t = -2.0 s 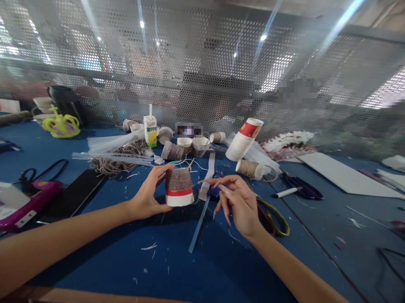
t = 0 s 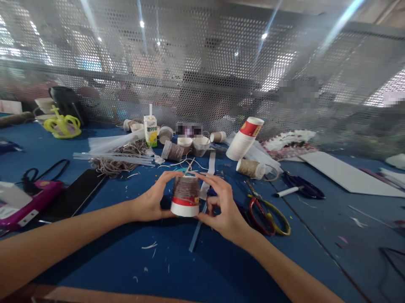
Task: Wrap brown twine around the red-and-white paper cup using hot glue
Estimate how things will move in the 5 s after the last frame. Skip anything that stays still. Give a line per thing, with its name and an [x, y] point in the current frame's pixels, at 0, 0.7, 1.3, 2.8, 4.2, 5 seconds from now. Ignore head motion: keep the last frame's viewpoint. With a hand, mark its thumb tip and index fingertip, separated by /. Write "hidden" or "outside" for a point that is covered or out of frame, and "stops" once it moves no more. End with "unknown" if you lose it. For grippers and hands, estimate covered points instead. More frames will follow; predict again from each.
twine-wrapped red-and-white paper cup: [186, 196] [176, 178] [175, 178] [178, 182] stops
blue hot glue gun: [220, 186] [221, 187] [238, 175] [224, 196] [223, 188] [220, 186]
left hand: [179, 212]/[180, 172] [173, 190]/[167, 163] [173, 191]/[166, 162] [172, 191]/[174, 164] [175, 195]/[170, 163] [171, 193]/[174, 163]
right hand: [194, 213]/[203, 175] [216, 194]/[226, 174] [222, 177]/[223, 180] [211, 199]/[222, 207] [216, 193]/[222, 197] [210, 217]/[202, 209]

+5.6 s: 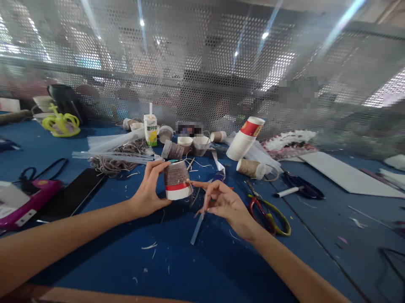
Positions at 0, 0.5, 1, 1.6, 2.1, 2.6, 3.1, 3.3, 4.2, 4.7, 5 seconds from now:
right hand: [209, 208]/[210, 198] [235, 177]/[241, 176] [226, 177]/[227, 170] [216, 183]/[222, 169] [213, 186]/[225, 155] [211, 190]/[228, 153] [215, 185]/[222, 158] [215, 185]/[223, 156] [212, 193]/[239, 151] [208, 190]/[202, 179] [208, 195]/[206, 172]

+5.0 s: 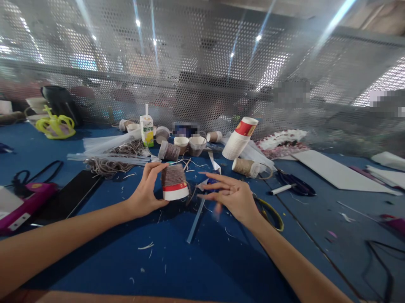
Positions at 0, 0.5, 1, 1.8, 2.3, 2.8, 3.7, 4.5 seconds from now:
twine-wrapped red-and-white paper cup: [175, 182] [177, 183] [177, 183] [182, 197] [179, 187] [179, 189] [179, 189] [183, 198]
left hand: [168, 194]/[169, 164] [170, 194]/[171, 165] [169, 194]/[170, 165] [176, 218]/[178, 173] [176, 205]/[171, 169] [175, 208]/[171, 171] [174, 207]/[170, 172] [177, 218]/[179, 172]
right hand: [204, 194]/[202, 171] [203, 209]/[195, 203] [209, 196]/[201, 194] [188, 213]/[199, 174] [206, 220]/[208, 217] [217, 191]/[220, 200] [221, 187]/[217, 202] [192, 212]/[205, 179]

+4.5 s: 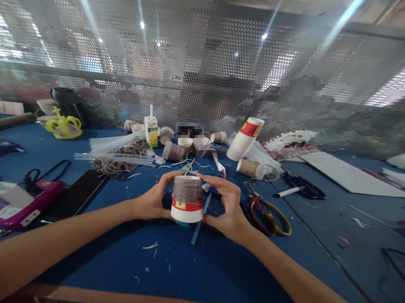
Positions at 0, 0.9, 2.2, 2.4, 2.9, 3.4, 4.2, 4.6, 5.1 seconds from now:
twine-wrapped red-and-white paper cup: [187, 199] [159, 166] [177, 180] [177, 181] [178, 182] [178, 181] [175, 178] stops
blue hot glue gun: [218, 189] [218, 189] [224, 194] [223, 194] [223, 194] [225, 194] [229, 190] [229, 189] [220, 186]
left hand: [181, 219]/[183, 173] [165, 185]/[143, 156] [178, 198]/[172, 164] [178, 199]/[174, 165] [178, 199]/[174, 165] [178, 198]/[174, 165] [177, 196]/[169, 163] stops
right hand: [196, 214]/[210, 180] [225, 179]/[234, 175] [206, 201]/[215, 209] [206, 201]/[212, 207] [207, 201]/[213, 207] [208, 200]/[212, 203] [213, 196]/[223, 206] [213, 195]/[223, 206] [216, 196]/[226, 191]

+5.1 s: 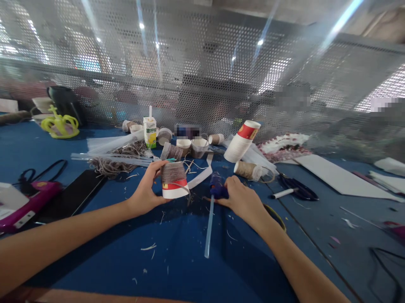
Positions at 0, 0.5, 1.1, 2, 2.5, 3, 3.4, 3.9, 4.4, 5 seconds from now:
twine-wrapped red-and-white paper cup: [175, 179] [175, 179] [175, 182] [176, 183] [184, 198] [187, 198] [184, 190] [176, 180] [174, 178] [176, 181]
blue hot glue gun: [218, 188] [218, 185] [218, 185] [218, 185] [218, 185] [218, 185] [218, 185] [217, 190] [235, 170] [221, 198]
left hand: [174, 195]/[168, 163] [174, 194]/[171, 164] [174, 196]/[171, 165] [174, 195]/[173, 167] [176, 224]/[178, 175] [180, 219]/[183, 173] [177, 206]/[177, 173] [172, 197]/[164, 166] [166, 194]/[166, 163] [168, 196]/[173, 164]
right hand: [214, 197]/[224, 192] [203, 214]/[202, 206] [204, 206]/[203, 201] [202, 203]/[201, 205] [191, 220]/[200, 176] [195, 214]/[202, 178] [205, 210]/[210, 182] [222, 204]/[223, 195] [224, 175]/[225, 177] [205, 207]/[207, 210]

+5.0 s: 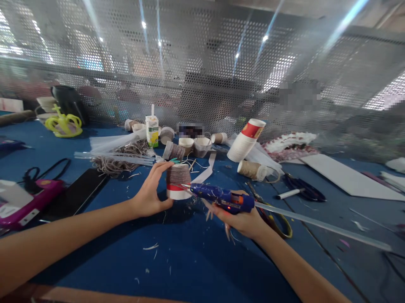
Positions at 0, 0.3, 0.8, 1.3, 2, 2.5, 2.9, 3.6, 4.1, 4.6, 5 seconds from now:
blue hot glue gun: [226, 199] [225, 199] [226, 199] [229, 196] [225, 199] [228, 197] [231, 193] [225, 188] [225, 188] [227, 191] [227, 191]
right hand: [208, 208]/[211, 210] [208, 204]/[213, 212] [210, 203]/[218, 214] [215, 203]/[217, 210] [210, 204]/[218, 217] [213, 205]/[221, 215] [216, 203]/[218, 209] [214, 193]/[220, 200] [220, 188]/[222, 170] [206, 218]/[198, 211] [211, 199]/[212, 198]

